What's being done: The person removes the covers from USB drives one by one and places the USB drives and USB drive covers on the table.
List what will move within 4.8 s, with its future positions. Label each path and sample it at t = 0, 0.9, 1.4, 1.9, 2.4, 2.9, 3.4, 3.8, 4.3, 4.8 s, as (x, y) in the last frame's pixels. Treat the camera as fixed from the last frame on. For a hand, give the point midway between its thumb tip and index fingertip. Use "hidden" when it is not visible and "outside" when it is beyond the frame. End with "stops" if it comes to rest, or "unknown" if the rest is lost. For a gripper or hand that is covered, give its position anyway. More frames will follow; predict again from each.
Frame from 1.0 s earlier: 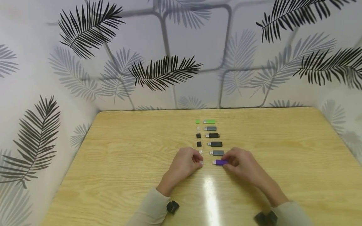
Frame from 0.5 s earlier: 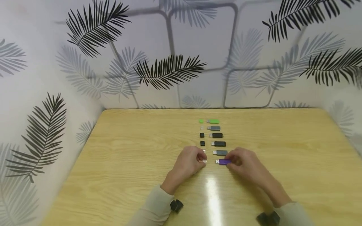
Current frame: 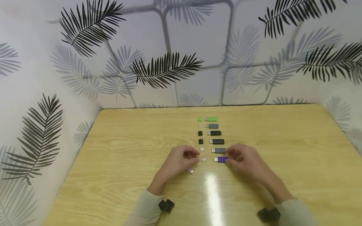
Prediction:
pink USB drive: (189, 170) (186, 168) (187, 163) (191, 160) (194, 158) (196, 160) (199, 165) (202, 163) (201, 157) (203, 157)
clear USB cover: hidden (192, 170) (194, 163) (198, 159) (201, 157) (202, 157) (203, 158) (202, 155) (199, 154) (196, 153)
left hand: (198, 154) (187, 165) (189, 160) (193, 157) (195, 156) (199, 156) (201, 155) (200, 154) (198, 150) (198, 151)
right hand: (223, 154) (221, 150) (218, 147) (210, 147) (204, 152) stops

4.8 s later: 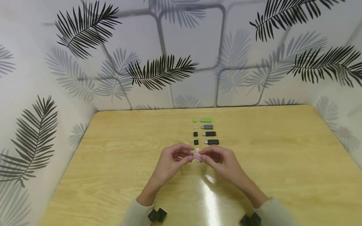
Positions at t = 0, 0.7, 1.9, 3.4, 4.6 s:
pink USB drive: (198, 156) (200, 155) (203, 158) (225, 150) (222, 163)
clear USB cover: (192, 153) (193, 155) (195, 158) (181, 148) (196, 165)
left hand: (194, 151) (196, 153) (198, 155) (183, 146) (197, 162)
right hand: (200, 153) (201, 152) (204, 155) (224, 150) (220, 161)

